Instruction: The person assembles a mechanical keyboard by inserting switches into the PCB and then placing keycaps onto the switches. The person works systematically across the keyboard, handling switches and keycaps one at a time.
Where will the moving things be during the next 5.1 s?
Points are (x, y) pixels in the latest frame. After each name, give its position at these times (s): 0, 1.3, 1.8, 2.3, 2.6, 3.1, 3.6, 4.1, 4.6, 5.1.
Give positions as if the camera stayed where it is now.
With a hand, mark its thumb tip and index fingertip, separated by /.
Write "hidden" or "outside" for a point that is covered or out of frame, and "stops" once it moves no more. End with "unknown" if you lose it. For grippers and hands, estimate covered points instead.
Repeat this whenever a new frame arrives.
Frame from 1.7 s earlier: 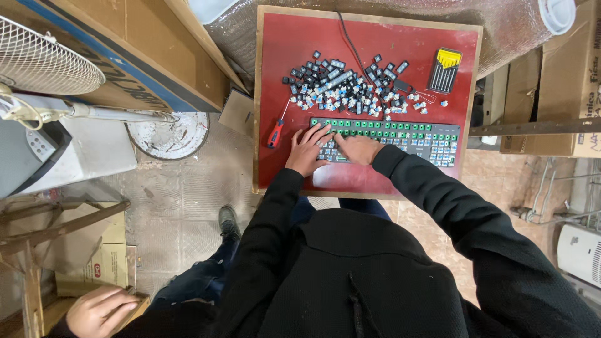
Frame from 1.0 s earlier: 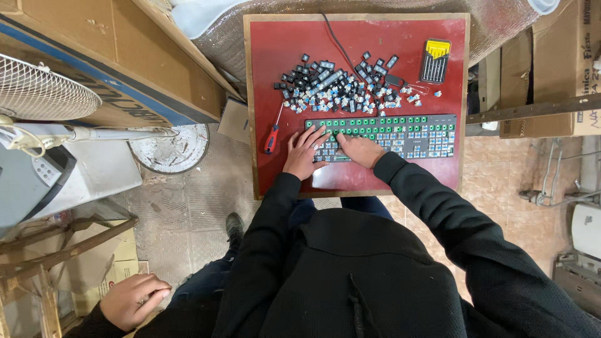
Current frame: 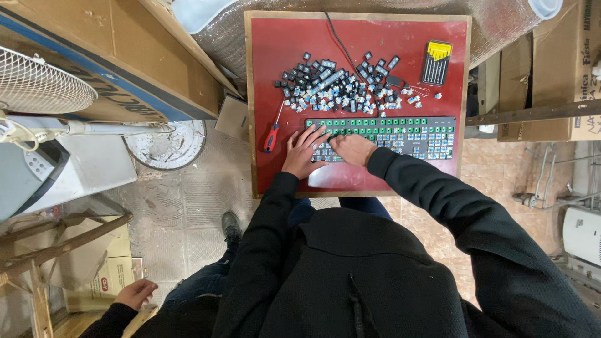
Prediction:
small metal switch puller: (332, 139) (332, 138) (362, 105) (349, 131) (336, 138) (328, 134) (328, 133) (355, 104) (324, 140) (332, 144)
blue and white keyboard switch: hidden hidden hidden hidden hidden hidden (328, 143) (336, 46) (312, 26) (312, 26)
left hand: (328, 163)/(330, 133) (328, 163)/(330, 133) (329, 162)/(331, 132) (329, 164)/(331, 133) (330, 162)/(320, 128) (331, 164)/(320, 130) (330, 160)/(320, 127) (328, 163)/(318, 128) (322, 163)/(314, 136) (311, 114)/(317, 102)
right hand: (340, 147)/(337, 139) (342, 147)/(338, 142) (364, 108)/(368, 101) (344, 132)/(354, 132) (333, 155)/(337, 142) (330, 151)/(331, 139) (331, 147)/(341, 142) (351, 108)/(361, 101) (321, 152)/(328, 146) (332, 159)/(335, 149)

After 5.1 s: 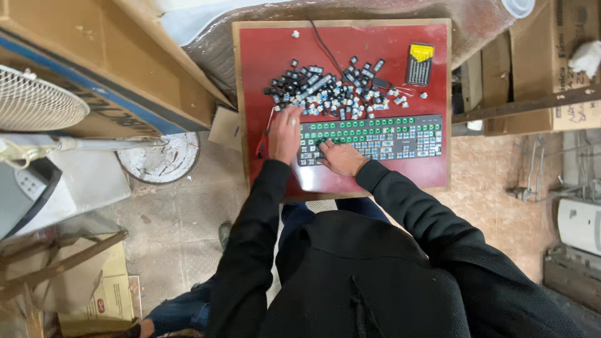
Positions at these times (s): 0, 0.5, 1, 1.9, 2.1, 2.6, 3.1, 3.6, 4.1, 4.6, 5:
small metal switch puller: (321, 146) (354, 163) (343, 158) (303, 143) (303, 143) (302, 134) (302, 142) (302, 137) (302, 144) (304, 144) (306, 147)
blue and white keyboard switch: (295, 34) (299, 38) (324, 92) hidden hidden hidden hidden hidden hidden hidden hidden
left hand: (299, 118)/(304, 106) (294, 55)/(299, 45) (319, 98)/(322, 98) (312, 167)/(299, 139) stops
right hand: (322, 162)/(325, 151) (350, 172)/(353, 164) (341, 167)/(343, 159) (304, 154)/(307, 144) (302, 152)/(307, 143) (305, 152)/(314, 145) (306, 153)/(306, 143) (306, 152)/(312, 147) (307, 154)/(309, 145) (305, 155)/(305, 147) (313, 149)/(309, 146)

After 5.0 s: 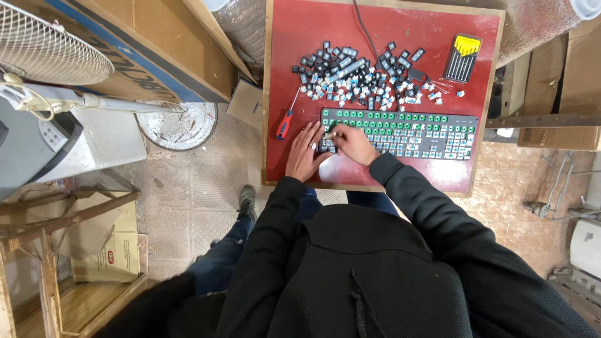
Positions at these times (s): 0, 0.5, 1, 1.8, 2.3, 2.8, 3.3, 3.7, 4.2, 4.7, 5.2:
small metal switch puller: (330, 134) (329, 147) (334, 130) (331, 129) (324, 125) (347, 91) (333, 137) (326, 141) (334, 124) (365, 119) (362, 135)
blue and white keyboard switch: hidden hidden hidden hidden (324, 135) (342, 94) (366, 43) stops
blue and white keyboard switch: hidden hidden hidden hidden hidden hidden hidden (324, 146) (331, 128) (324, 126) (323, 116)
left hand: (335, 155)/(324, 124) (327, 151)/(329, 149) (328, 156)/(319, 127) (332, 154)/(322, 127) (332, 152)/(321, 128) (332, 152)/(322, 124) (333, 154)/(322, 125) (329, 156)/(322, 126) (332, 153)/(322, 125) (333, 137)/(328, 120) (347, 128)/(344, 108)
right hand: (336, 137)/(332, 134) (329, 157)/(329, 148) (333, 141)/(334, 125) (331, 142)/(335, 134) (327, 134)/(328, 130) (342, 101)/(348, 100) (330, 151)/(337, 141) (329, 147)/(332, 140) (332, 129)/(338, 131) (363, 117)/(361, 115) (357, 147)/(359, 135)

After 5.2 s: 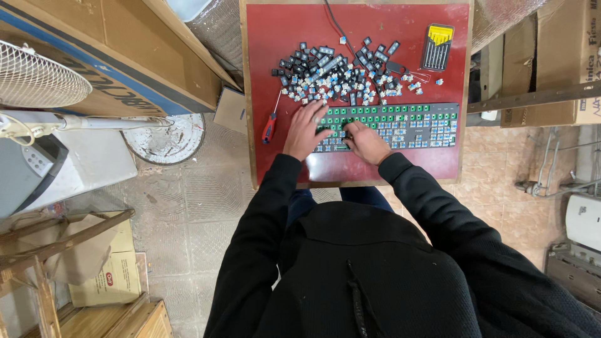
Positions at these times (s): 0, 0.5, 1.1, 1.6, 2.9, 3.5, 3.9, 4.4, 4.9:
small metal switch puller: (347, 131) (343, 129) (343, 131) (341, 130) (347, 128) (342, 126) (350, 94) (372, 115) (371, 123)
left hand: (331, 124)/(326, 105) (334, 153)/(329, 119) unknown
right hand: (344, 142)/(344, 130) (346, 136)/(344, 126) (348, 136)/(348, 130) (347, 136)/(349, 137) (345, 140)/(351, 132) (345, 140)/(347, 132) (347, 111)/(356, 107) (372, 119)/(374, 114) (366, 135)/(370, 127)

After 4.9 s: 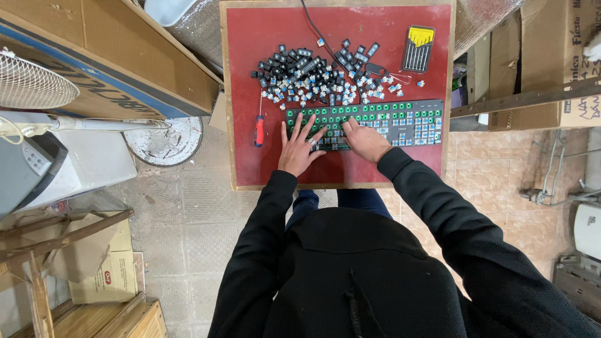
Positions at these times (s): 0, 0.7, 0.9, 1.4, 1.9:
small metal switch puller: (347, 127) (335, 120) (333, 124) (357, 81) (367, 124)
right hand: (342, 139)/(346, 131) (333, 138)/(335, 123) (338, 138)/(343, 134) (348, 93)/(364, 83) (366, 135)/(370, 123)

